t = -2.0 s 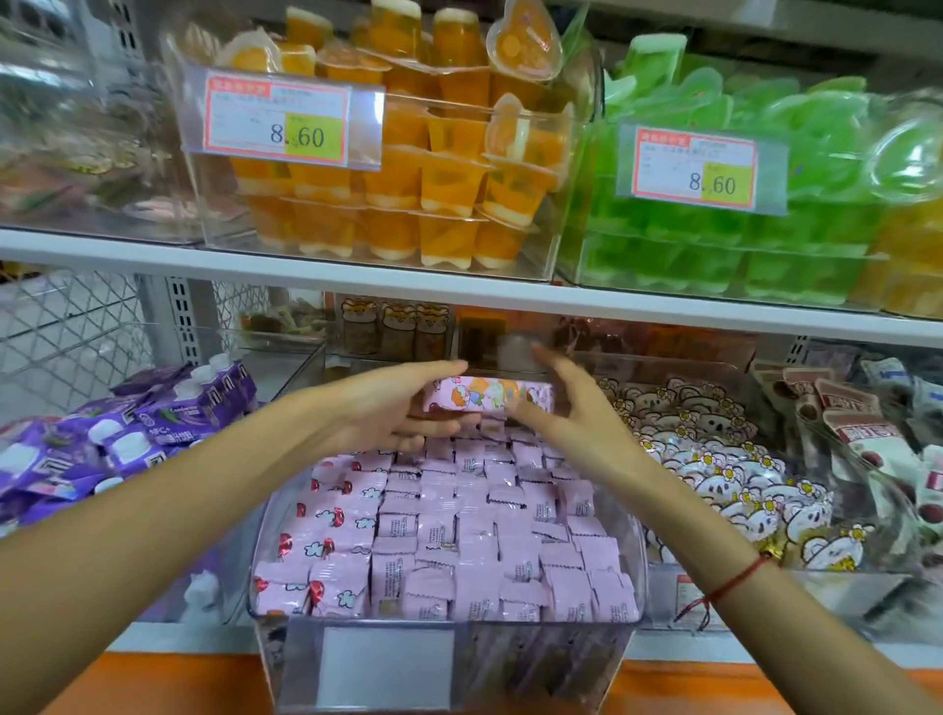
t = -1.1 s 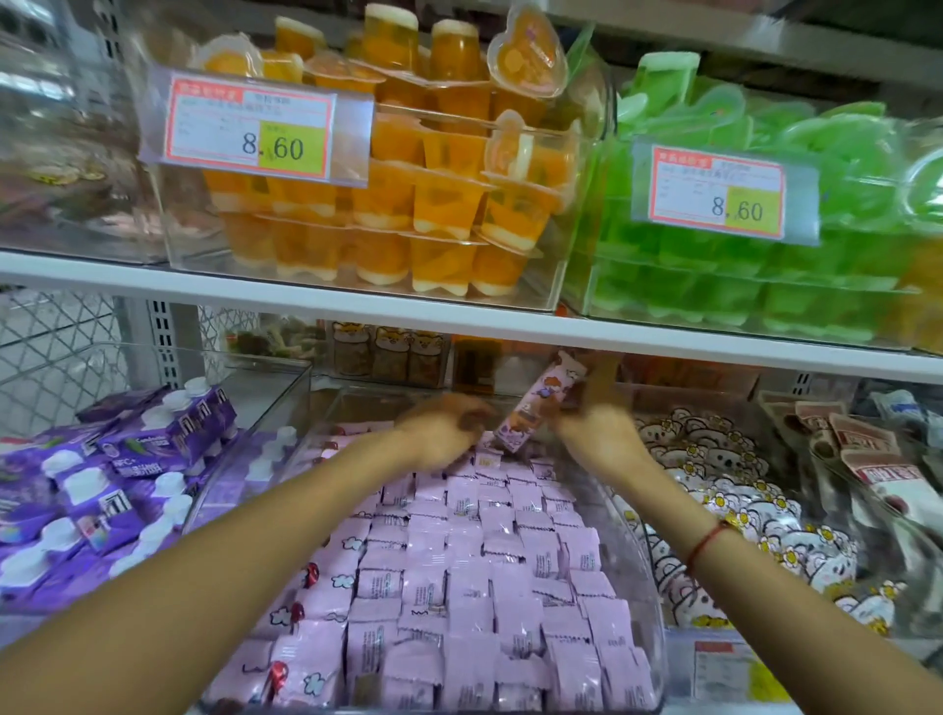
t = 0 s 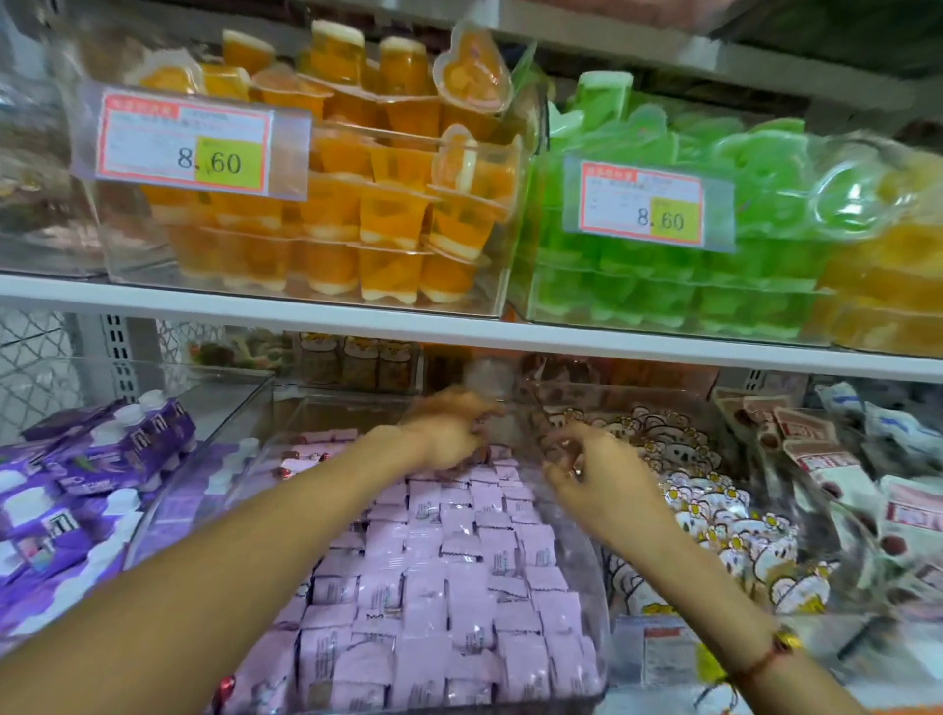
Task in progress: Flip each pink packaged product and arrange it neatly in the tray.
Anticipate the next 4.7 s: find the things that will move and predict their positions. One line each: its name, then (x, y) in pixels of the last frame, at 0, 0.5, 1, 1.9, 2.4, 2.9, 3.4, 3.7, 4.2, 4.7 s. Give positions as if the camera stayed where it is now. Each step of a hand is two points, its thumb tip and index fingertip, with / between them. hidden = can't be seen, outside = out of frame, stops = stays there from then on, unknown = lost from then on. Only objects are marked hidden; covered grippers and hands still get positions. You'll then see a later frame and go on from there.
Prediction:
pink snack packet: hidden hidden (496, 440) (530, 419) (509, 419) (520, 421) (533, 396) (517, 409) (491, 449) hidden
left hand: (488, 427)/(509, 408) (511, 444)/(499, 436) (501, 423)/(499, 410) (468, 437)/(485, 432) (509, 411)/(500, 391) (481, 402)/(480, 431) (466, 388)/(469, 374) (477, 450)/(486, 450) (468, 432)/(489, 411) (496, 440)/(508, 430)
right hand: (548, 462)/(543, 449) (551, 466)/(539, 457) (520, 441)/(518, 419) (546, 399)/(552, 387) (556, 384)/(542, 411) (531, 422)/(544, 401) (514, 404)/(530, 396) (507, 409)/(526, 362) (506, 433)/(483, 421) (537, 457)/(525, 445)

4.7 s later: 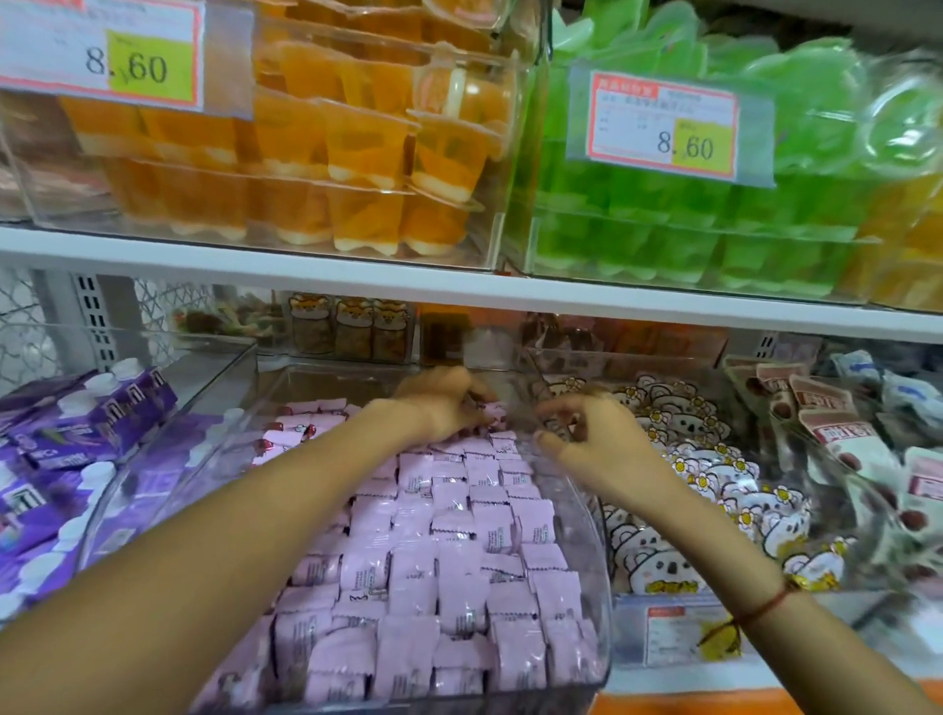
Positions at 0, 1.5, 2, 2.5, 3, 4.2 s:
pink snack packet: (494, 414) (510, 411) (523, 374) (495, 396) (508, 388) (498, 425)
left hand: (493, 410)/(505, 399) (484, 405)/(502, 410) (471, 375)/(487, 352) (483, 373)/(501, 389) (481, 369)/(467, 378) (452, 451)/(469, 429)
right hand: (535, 427)/(523, 415) (515, 404)/(522, 387) (545, 361)/(545, 352) (552, 351)/(541, 368) (547, 373)/(542, 371) (497, 426)/(484, 409)

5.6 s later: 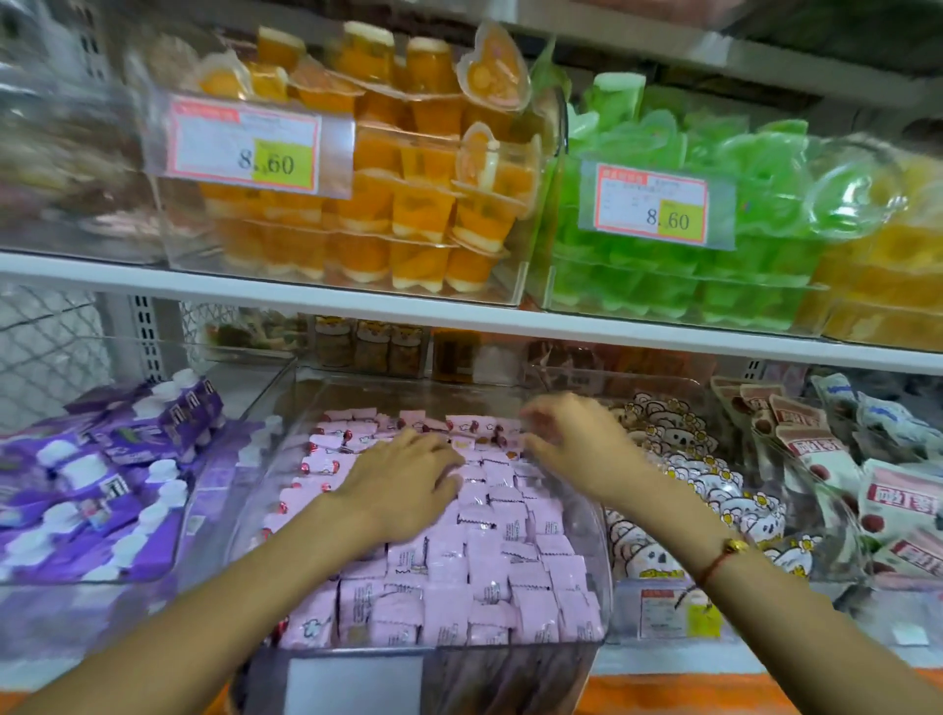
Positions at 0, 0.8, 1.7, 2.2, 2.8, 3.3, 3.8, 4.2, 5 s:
pink snack packet: hidden hidden (496, 390) (481, 420) (522, 384) (500, 409) (486, 442) hidden hidden
left hand: (466, 470)/(467, 451) (465, 466)/(489, 448) (500, 410)/(495, 402) (484, 390)/(480, 439) (453, 450)/(467, 429) (453, 452)/(467, 434) (452, 452)/(465, 429) (442, 457)/(466, 436) (434, 432)/(438, 421)
right hand: (526, 432)/(511, 413) (482, 429)/(486, 437) (554, 372)/(541, 375) (478, 436)/(472, 383) (499, 398)/(507, 409) (503, 413)/(507, 384) (509, 442)/(474, 437) (463, 429)/(462, 431) (520, 348)/(511, 360)

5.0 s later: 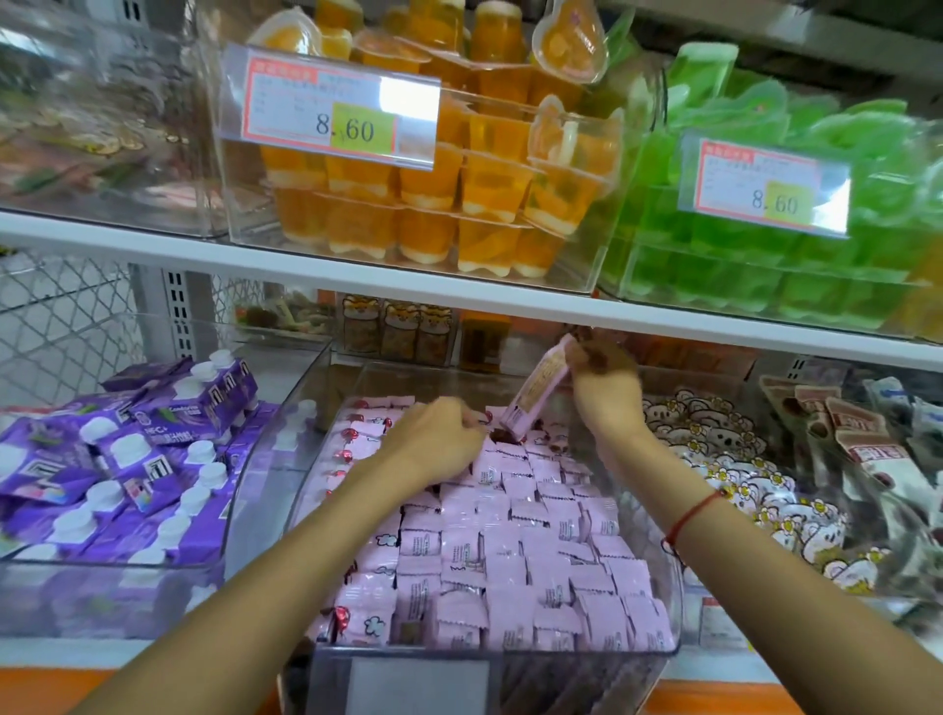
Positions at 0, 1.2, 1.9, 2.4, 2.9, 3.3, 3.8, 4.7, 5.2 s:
pink snack packet: (538, 386) (516, 396) (519, 406) hidden hidden hidden hidden hidden hidden
pink snack packet: hidden hidden hidden hidden hidden hidden (511, 385) (475, 397) (535, 376)
left hand: (480, 424)/(481, 413) (490, 375)/(505, 400) (467, 434)/(481, 416) (468, 435)/(482, 408) (459, 450)/(473, 432) (455, 451)/(473, 437) (453, 450)/(466, 426) (462, 378)/(468, 405) (454, 404)/(462, 389)
right hand: (572, 340)/(560, 353) (522, 404)/(542, 363) (525, 413)/(528, 382) (538, 388)/(508, 370) (492, 414)/(487, 408) (476, 428)/(481, 426) (548, 350)/(537, 352) (518, 371)/(522, 343) (517, 383)/(535, 383)

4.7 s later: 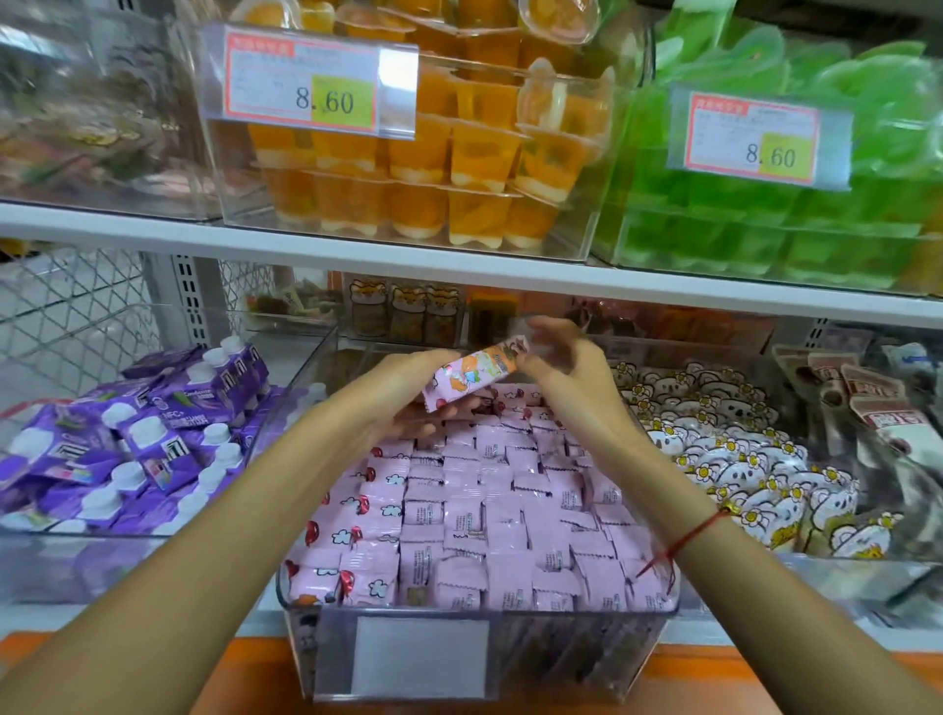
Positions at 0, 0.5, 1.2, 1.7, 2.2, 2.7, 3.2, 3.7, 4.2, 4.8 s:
pink snack packet: (476, 373) (536, 350) (488, 407) hidden hidden hidden hidden hidden hidden hidden
pink snack packet: hidden hidden hidden hidden (453, 387) (496, 354) (424, 388) (414, 387) (474, 364) (453, 386)
left hand: (462, 354)/(469, 380) (456, 381)/(465, 366) (462, 434)/(480, 425) (364, 367)/(364, 321) (328, 407)/(334, 394) (342, 400)/(332, 360) (404, 356)/(398, 385) (401, 356)/(400, 377) (321, 427)/(333, 410) (327, 429)/(334, 403)
right hand: (518, 345)/(522, 318) (519, 358)/(536, 358) (487, 406)/(478, 388) (462, 398)/(463, 388) (452, 390)/(461, 400) (536, 310)/(530, 314) (497, 335)/(462, 362) (405, 406)/(387, 354) (473, 352)/(485, 317) (457, 388)/(438, 378)

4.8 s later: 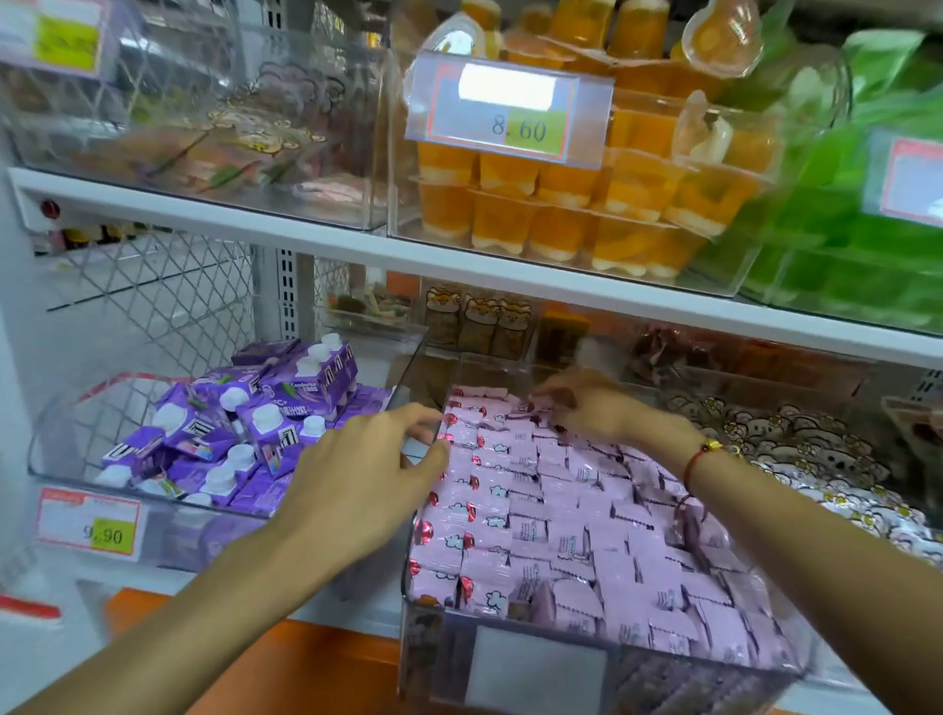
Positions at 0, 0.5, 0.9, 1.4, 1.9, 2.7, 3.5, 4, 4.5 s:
pink snack packet: hidden hidden (570, 354) (515, 400) (523, 384) hidden hidden hidden hidden
left hand: (445, 437)/(447, 411) (447, 434)/(449, 408) (468, 419)/(448, 367) (504, 366)/(500, 406) (488, 346)/(495, 377) (448, 434)/(442, 424) (439, 443)/(444, 445) (449, 436)/(448, 414) (447, 436)/(443, 424)
right hand: (548, 407)/(527, 395) (519, 399)/(525, 409) (637, 335)/(621, 329) (602, 337)/(561, 347) (518, 401)/(523, 359) (528, 414)/(507, 405) (527, 439)/(539, 414) (519, 431)/(512, 400) (508, 428)/(522, 431)

